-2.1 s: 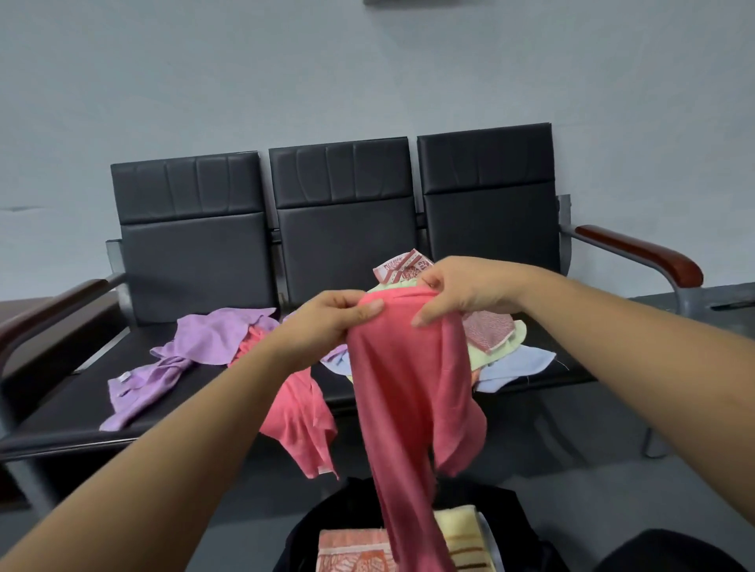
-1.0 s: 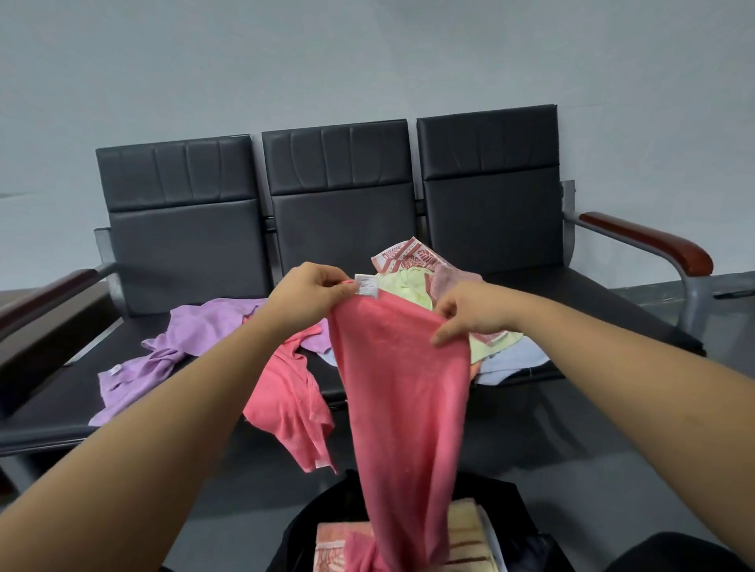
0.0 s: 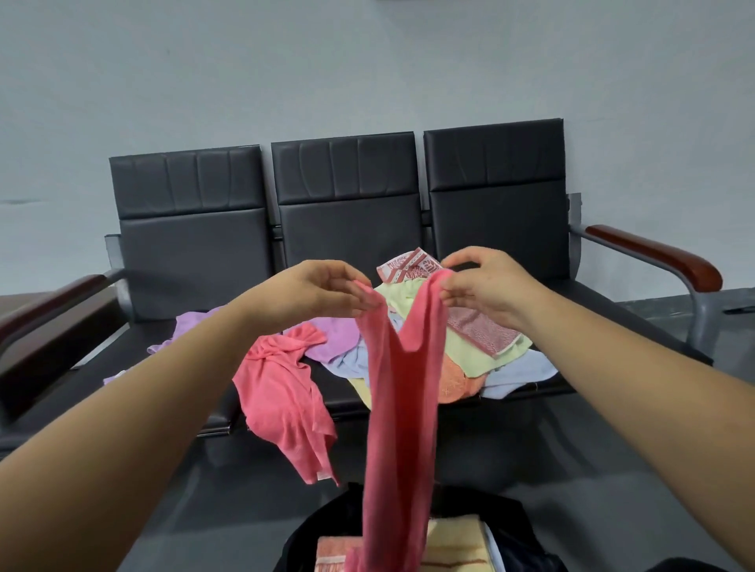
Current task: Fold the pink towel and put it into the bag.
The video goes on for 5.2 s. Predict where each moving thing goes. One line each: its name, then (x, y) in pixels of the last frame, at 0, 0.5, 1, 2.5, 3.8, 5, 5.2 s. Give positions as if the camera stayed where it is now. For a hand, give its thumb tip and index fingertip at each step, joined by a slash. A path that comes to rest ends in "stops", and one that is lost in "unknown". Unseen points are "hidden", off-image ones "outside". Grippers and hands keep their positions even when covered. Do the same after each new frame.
pink towel: (399, 425) (373, 412) (402, 403) (391, 404) (380, 392) (383, 384) (378, 382)
left hand: (359, 304)/(368, 295) (385, 288)/(377, 296) (349, 302)/(335, 314) (380, 355)/(393, 354) (344, 344)/(344, 341) (338, 329)/(329, 323) (333, 341)/(337, 328)
right hand: (442, 289)/(442, 272) (385, 302)/(384, 300) (439, 294)/(437, 292) (408, 287)/(408, 280) (396, 331)/(396, 329) (407, 316)/(400, 312) (406, 318)/(394, 314)

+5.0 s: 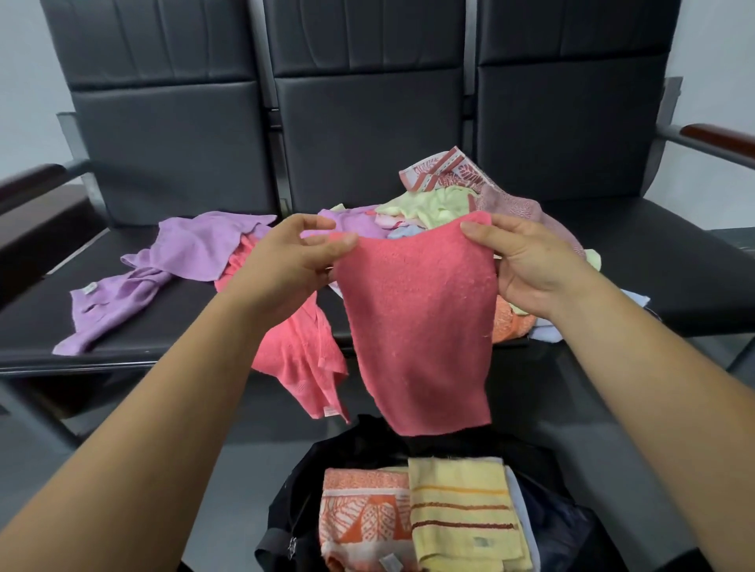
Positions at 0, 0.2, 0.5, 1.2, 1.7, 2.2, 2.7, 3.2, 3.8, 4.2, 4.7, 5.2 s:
pink towel: (419, 324) (411, 320) (407, 327) (411, 315) (412, 323) (406, 336) (416, 307) (402, 321) (401, 322) (400, 292) (384, 397) (371, 524)
left hand: (356, 241)/(342, 232) (347, 259)/(354, 240) (347, 231)/(341, 232) (350, 234)/(347, 234) (351, 235)/(349, 234) (400, 290)/(404, 280) (375, 234)/(388, 235) (350, 269)/(360, 255) (347, 275)/(349, 267) (341, 247)/(349, 241) (325, 355)/(336, 345) (336, 467)/(335, 457)
right hand: (463, 227)/(447, 222) (462, 229)/(439, 224) (462, 229)/(451, 223) (468, 227)/(461, 221) (465, 226)/(466, 213) (425, 236)/(438, 196) (469, 231)/(441, 247) (443, 260)/(435, 249) (446, 261)/(442, 253) (457, 241)/(453, 230) (426, 371)/(421, 342) (395, 481)/(396, 461)

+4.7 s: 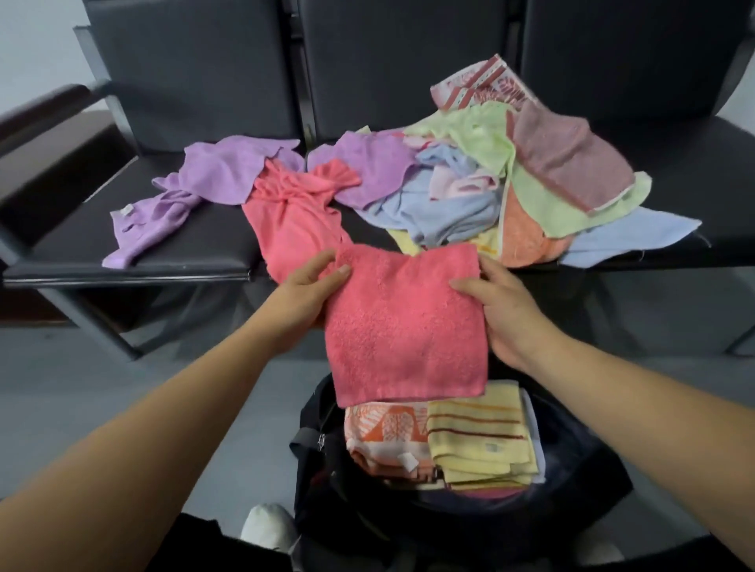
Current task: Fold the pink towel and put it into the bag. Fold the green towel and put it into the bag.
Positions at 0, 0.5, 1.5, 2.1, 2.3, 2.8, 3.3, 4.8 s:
pink towel: (406, 324) (385, 417) (379, 397) stops
light green towel: (486, 144) (486, 144) (486, 144) (486, 144) (513, 82) outside hidden hidden
left hand: (350, 267)/(361, 257) (360, 378)/(359, 371) (389, 266)/(392, 272) (449, 206)/(439, 184) (444, 204)/(436, 196) (482, 140)/(475, 74) outside (480, 37)/(455, 60)
right hand: (449, 285)/(445, 257) (414, 394)/(416, 378) (447, 276)/(444, 284) (498, 194)/(505, 198) (505, 189)/(519, 186) (506, 95)/(523, 102) (611, 62)/(609, 38) (515, 157)/(527, 168)

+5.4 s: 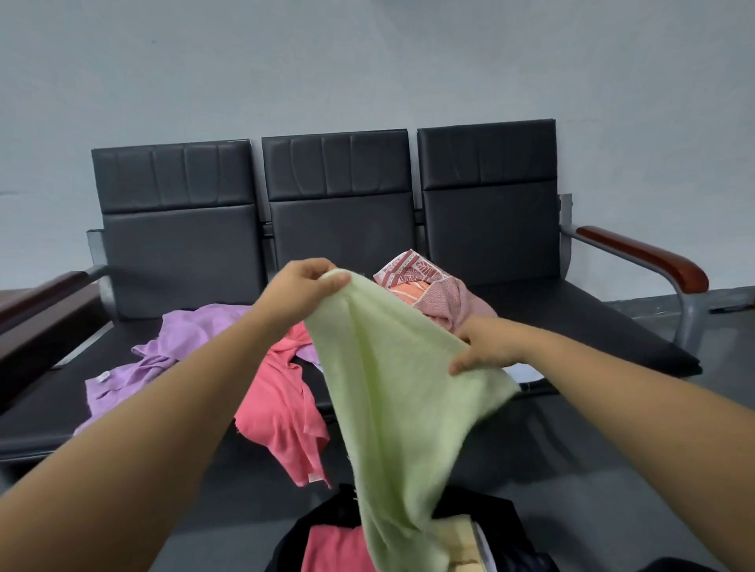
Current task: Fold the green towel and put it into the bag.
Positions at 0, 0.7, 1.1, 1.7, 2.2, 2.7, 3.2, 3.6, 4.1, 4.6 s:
light green towel: (399, 395) (395, 408) (381, 419) (376, 408) (384, 368) (399, 383) (391, 389) (399, 399) (377, 410) (381, 375)
left hand: (348, 276)/(342, 291) (317, 302)/(325, 293) (357, 308)/(362, 307) (345, 342)/(344, 348) (337, 232)/(334, 219) (353, 248)/(346, 256) (377, 298)/(380, 292) (373, 351)/(394, 349) (346, 330)/(363, 317) (351, 359)/(351, 318)
right hand: (446, 370)/(458, 364) (463, 296)/(471, 295) (407, 289)/(398, 290) (398, 293)/(401, 297) (439, 214)/(444, 213) (432, 253)/(428, 241) (401, 241)/(399, 237) (404, 293)/(408, 283) (398, 350)/(392, 374) (394, 331)/(384, 323)

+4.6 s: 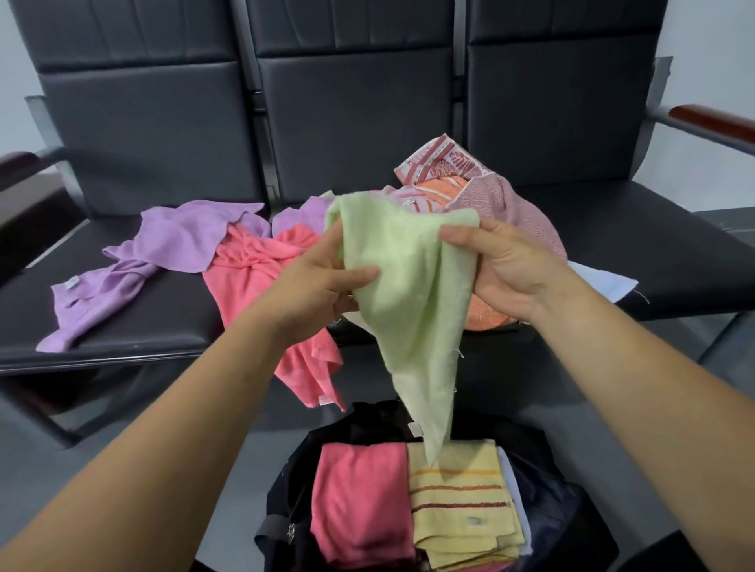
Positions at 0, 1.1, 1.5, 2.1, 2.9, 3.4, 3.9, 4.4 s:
light green towel: (413, 295) (430, 321) (416, 328) (432, 304) (425, 314) (422, 294) (478, 344) (447, 323)
left hand: (374, 274)/(375, 214) (364, 245)/(378, 258) (370, 249)/(378, 261) (359, 226)/(368, 218) (360, 233)/(363, 219) (400, 225)/(405, 193) (434, 321)/(433, 319) (419, 265)/(431, 262)
right hand: (441, 235)/(424, 222) (461, 229)/(441, 227) (462, 241)/(461, 237) (485, 216)/(475, 210) (488, 221)/(478, 214) (433, 273)/(433, 201) (477, 214)/(479, 188) (467, 244)/(470, 212)

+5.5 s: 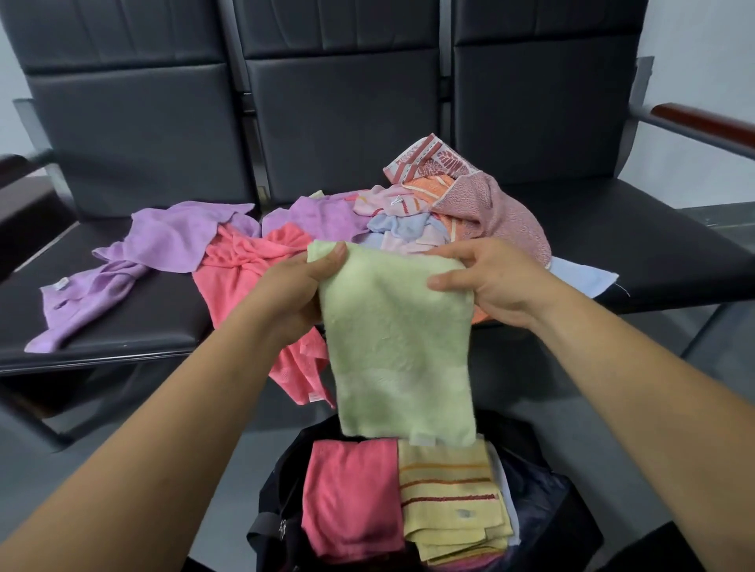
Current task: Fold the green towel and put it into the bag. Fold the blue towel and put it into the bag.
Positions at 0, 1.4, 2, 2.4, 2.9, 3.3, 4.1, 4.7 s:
light green towel: (398, 340) (411, 323) (426, 337) (450, 465) (449, 490) (453, 483) (447, 455) (447, 455)
light blue towel: (395, 226) (395, 226) (395, 226) (395, 226) (395, 226) (395, 226) (402, 244) (400, 199)
left hand: (349, 250)/(356, 258) (360, 263)/(336, 246) (380, 294)/(368, 299) (408, 411)/(403, 418) (420, 478)/(402, 474) (402, 447)/(396, 455) (365, 261)/(364, 251) (375, 209)/(368, 219)
right hand: (426, 285)/(418, 262) (445, 266)/(442, 237) (468, 295)/(468, 283) (482, 426)/(475, 422) (476, 474)/(482, 475) (492, 444)/(503, 441) (427, 248)/(433, 235) (425, 212)/(426, 218)

